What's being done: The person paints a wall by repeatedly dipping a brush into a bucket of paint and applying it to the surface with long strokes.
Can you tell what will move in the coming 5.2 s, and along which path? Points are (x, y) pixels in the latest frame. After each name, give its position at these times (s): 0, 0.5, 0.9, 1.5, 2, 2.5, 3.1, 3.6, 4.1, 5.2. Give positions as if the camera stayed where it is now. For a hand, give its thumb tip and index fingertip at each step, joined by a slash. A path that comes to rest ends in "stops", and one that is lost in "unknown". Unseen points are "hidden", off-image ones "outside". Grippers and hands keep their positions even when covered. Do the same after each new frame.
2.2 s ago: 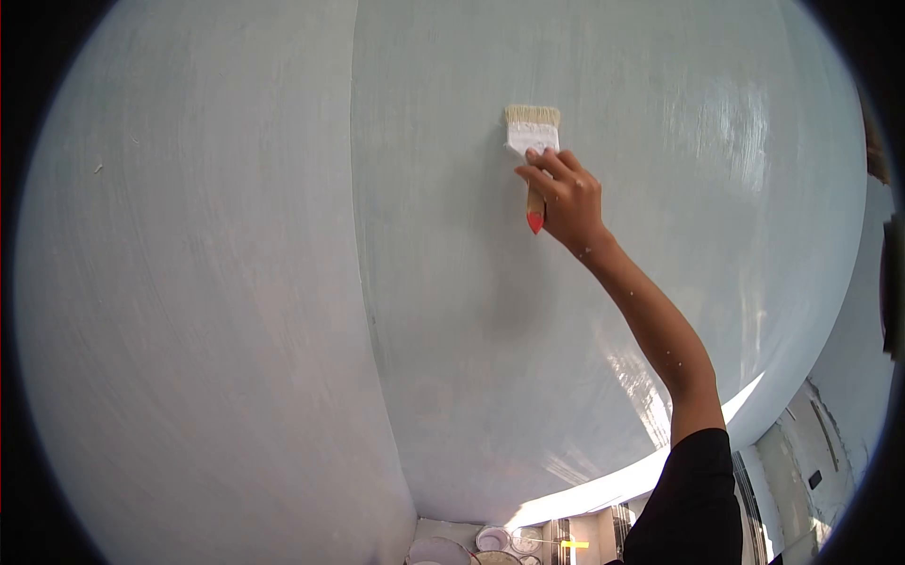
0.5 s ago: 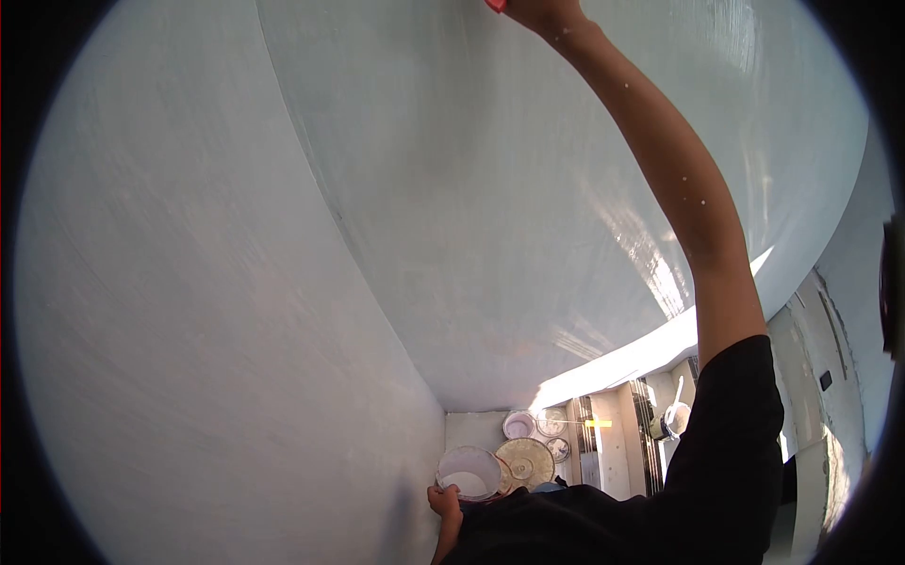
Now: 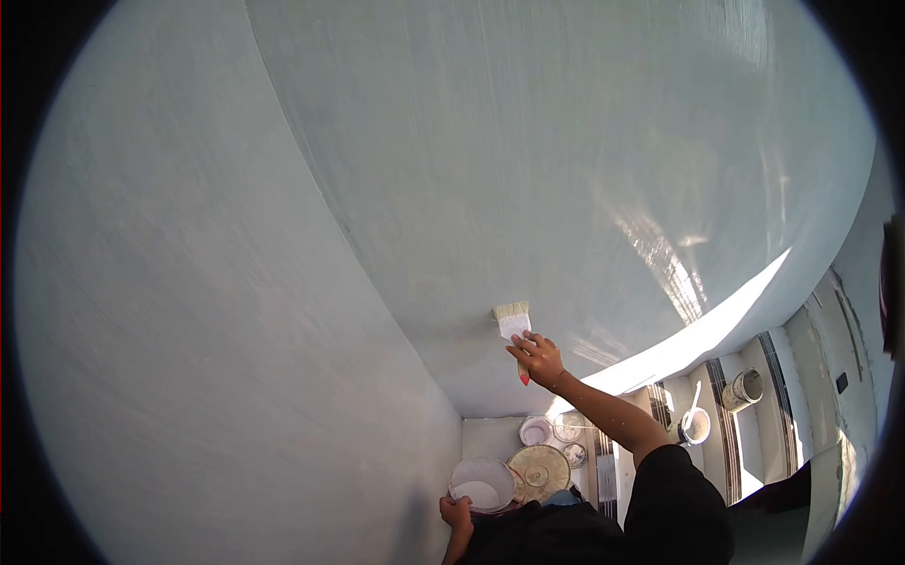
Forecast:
wide paintbrush with red-tipped handle: (516, 332) (518, 311) (564, 106) (529, 349) (538, 399) (569, 448) (525, 405) (503, 384) (515, 357) (525, 372)
paint bucket with blue label and wire handle: (481, 486) (479, 485) (483, 483) (478, 502) (484, 503) (489, 493) (480, 504) (474, 509) stops
left hand: (468, 500)/(454, 502) (464, 499)/(451, 502) (467, 496)/(455, 499) (462, 519)/(449, 519) (468, 520)/(455, 520) (472, 509)/(458, 508) (463, 521)/(450, 520) (458, 528)/(444, 528) stops
right hand: (519, 358)/(510, 347) (526, 312)/(515, 309) (543, 84)/(530, 68) (530, 369)/(522, 362) (533, 401)/(533, 396) (583, 446)/(579, 447) (523, 416)/(521, 417) (501, 397)/(498, 401) (510, 367)/(505, 372) (523, 378)/(519, 388)

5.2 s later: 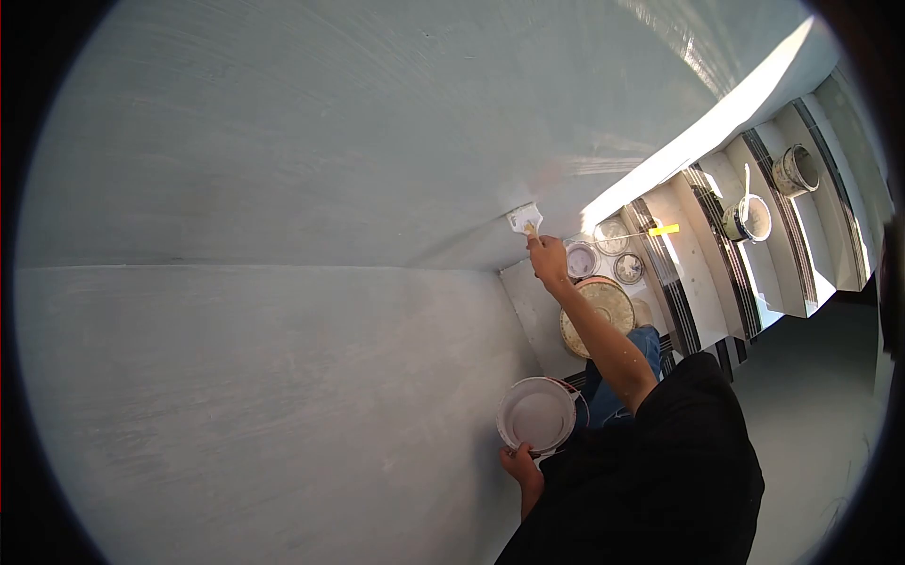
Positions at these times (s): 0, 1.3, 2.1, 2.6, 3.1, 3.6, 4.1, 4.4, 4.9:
wide paintbrush with red-tipped handle: (527, 223) (569, 192) (595, 195) (664, 264) (673, 322) (694, 294) (701, 308) (686, 303) (640, 298)
paint bucket with blue label and wire handle: (536, 415) (547, 410) (562, 409) (597, 369) (641, 313) (665, 312) (668, 327) (661, 336) (673, 329)
left hand: (528, 443)/(516, 447) (537, 438)/(523, 442) (544, 431)/(538, 444) (577, 388)/(564, 400) (622, 333)/(601, 333) (635, 321)/(618, 331) (639, 343)/(627, 364) (631, 364)/(623, 388) (644, 363)/(639, 380)
right hand: (529, 233)/(530, 247) (569, 210)/(565, 224) (604, 208)/(606, 223) (683, 281)/(681, 280) (684, 320)/(679, 304) (696, 288)/(690, 276) (708, 311)/(703, 298) (693, 304)/(687, 290) (634, 309)/(637, 296)

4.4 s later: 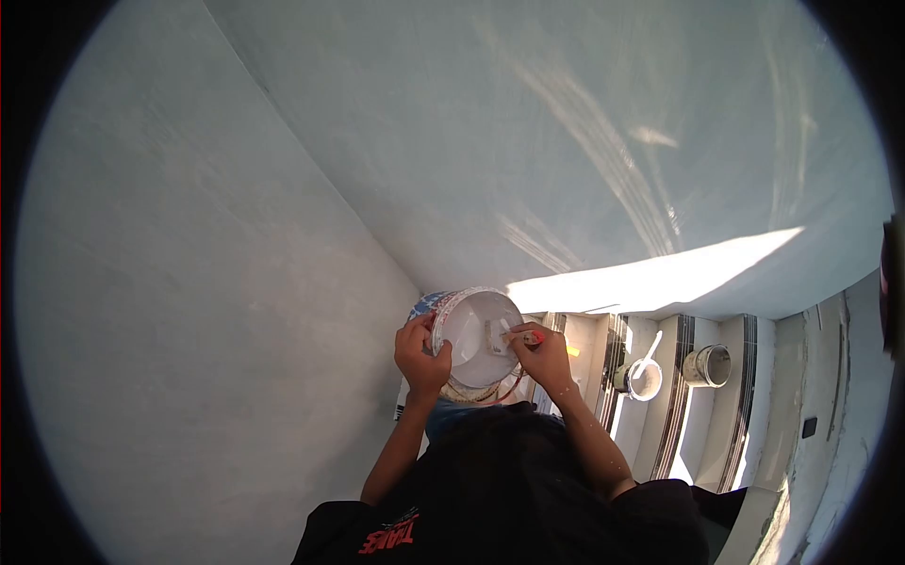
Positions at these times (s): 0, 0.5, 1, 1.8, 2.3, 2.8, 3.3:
wide paintbrush with red-tipped handle: (508, 336) (480, 316) (466, 318) (345, 128) outside hidden outside
paint bucket with blue label and wire handle: (474, 338) (486, 341) (476, 327) (370, 297) (376, 295) (377, 299) (360, 307)
left hand: (443, 342)/(428, 349) (452, 347)/(441, 351) (441, 334)/(428, 340) (342, 312)/(332, 321) (358, 309)/(347, 315) (359, 303)/(350, 306) (342, 315)/(332, 310)
right hand: (511, 338)/(514, 330) (471, 319)/(479, 314) (473, 318)/(473, 311) (370, 95)/(368, 103) outside unknown

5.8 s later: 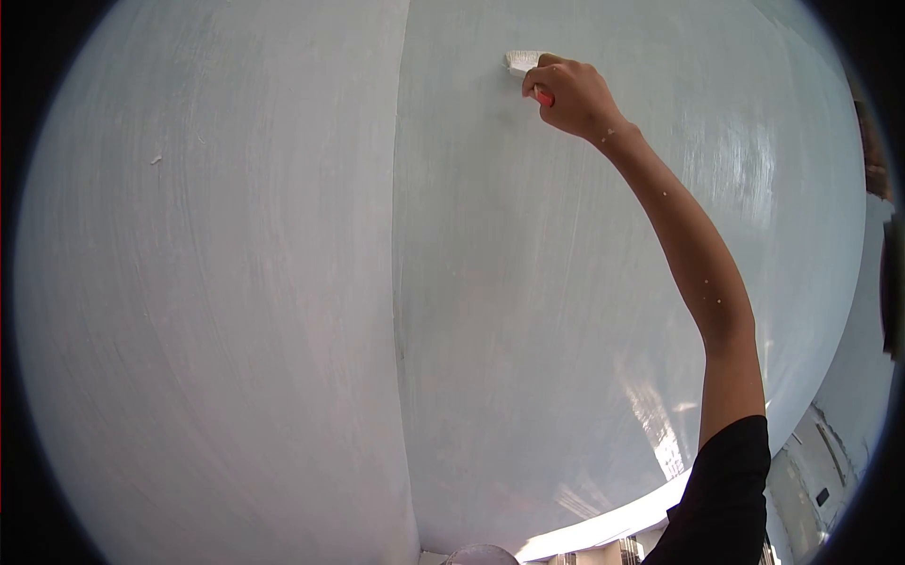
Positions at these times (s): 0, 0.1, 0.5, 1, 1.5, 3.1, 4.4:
wide paintbrush with red-tipped handle: hidden (530, 113) (543, 71) (493, 410) (513, 167) (476, 110) hidden
paint bucket with blue label and wire handle: hidden (481, 562) outside outside outside outside (489, 543)

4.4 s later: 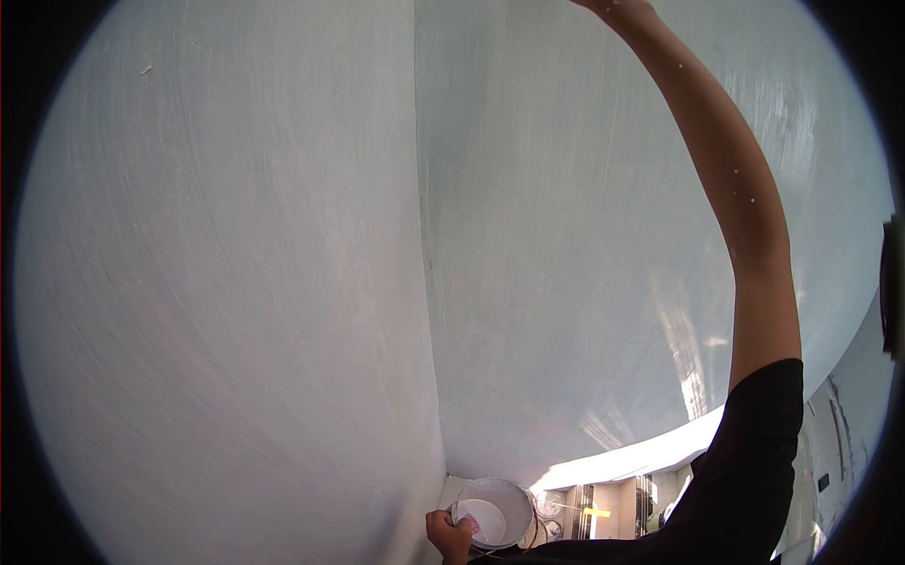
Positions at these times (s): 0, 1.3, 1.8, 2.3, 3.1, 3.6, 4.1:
wide paintbrush with red-tipped handle: hidden hidden (560, 245) (559, 424) (510, 502) (530, 493) (517, 453)
paint bucket with blue label and wire handle: (491, 513) (482, 504) (492, 511) (498, 519) (532, 511) (509, 515) (489, 518)
left hand: (459, 522)/(451, 521) (454, 524)/(440, 519) (459, 529)/(452, 531) (467, 526)/(452, 521) (509, 526)/(501, 533) (474, 532)/(463, 541) (455, 535)/(443, 544)
right hand: outside outside (564, 294)/(553, 280) (575, 413)/(570, 411) (505, 505)/(504, 503) (552, 479)/(543, 477) (538, 440)/(532, 449)

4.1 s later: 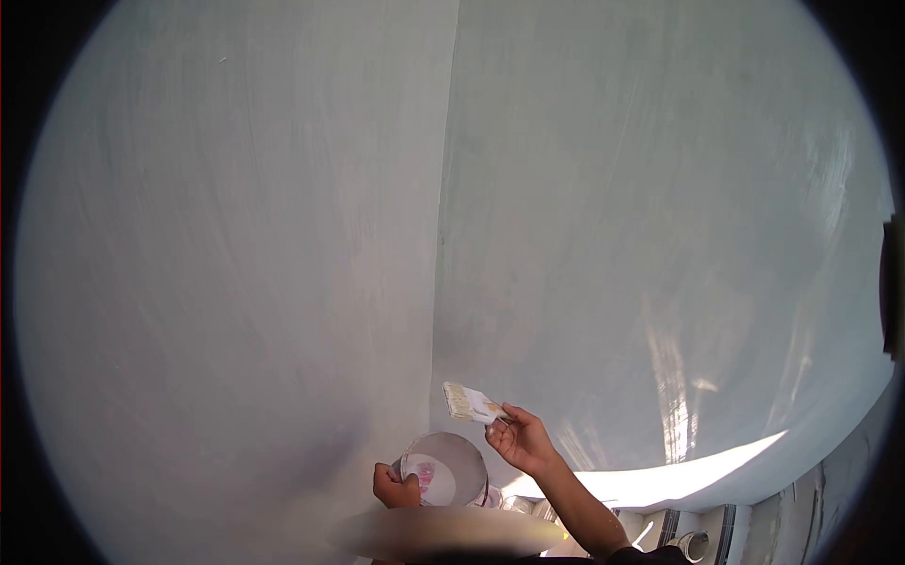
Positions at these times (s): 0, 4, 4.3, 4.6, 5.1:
wide paintbrush with red-tipped handle: (485, 410) hidden (401, 55) outside (391, 174)

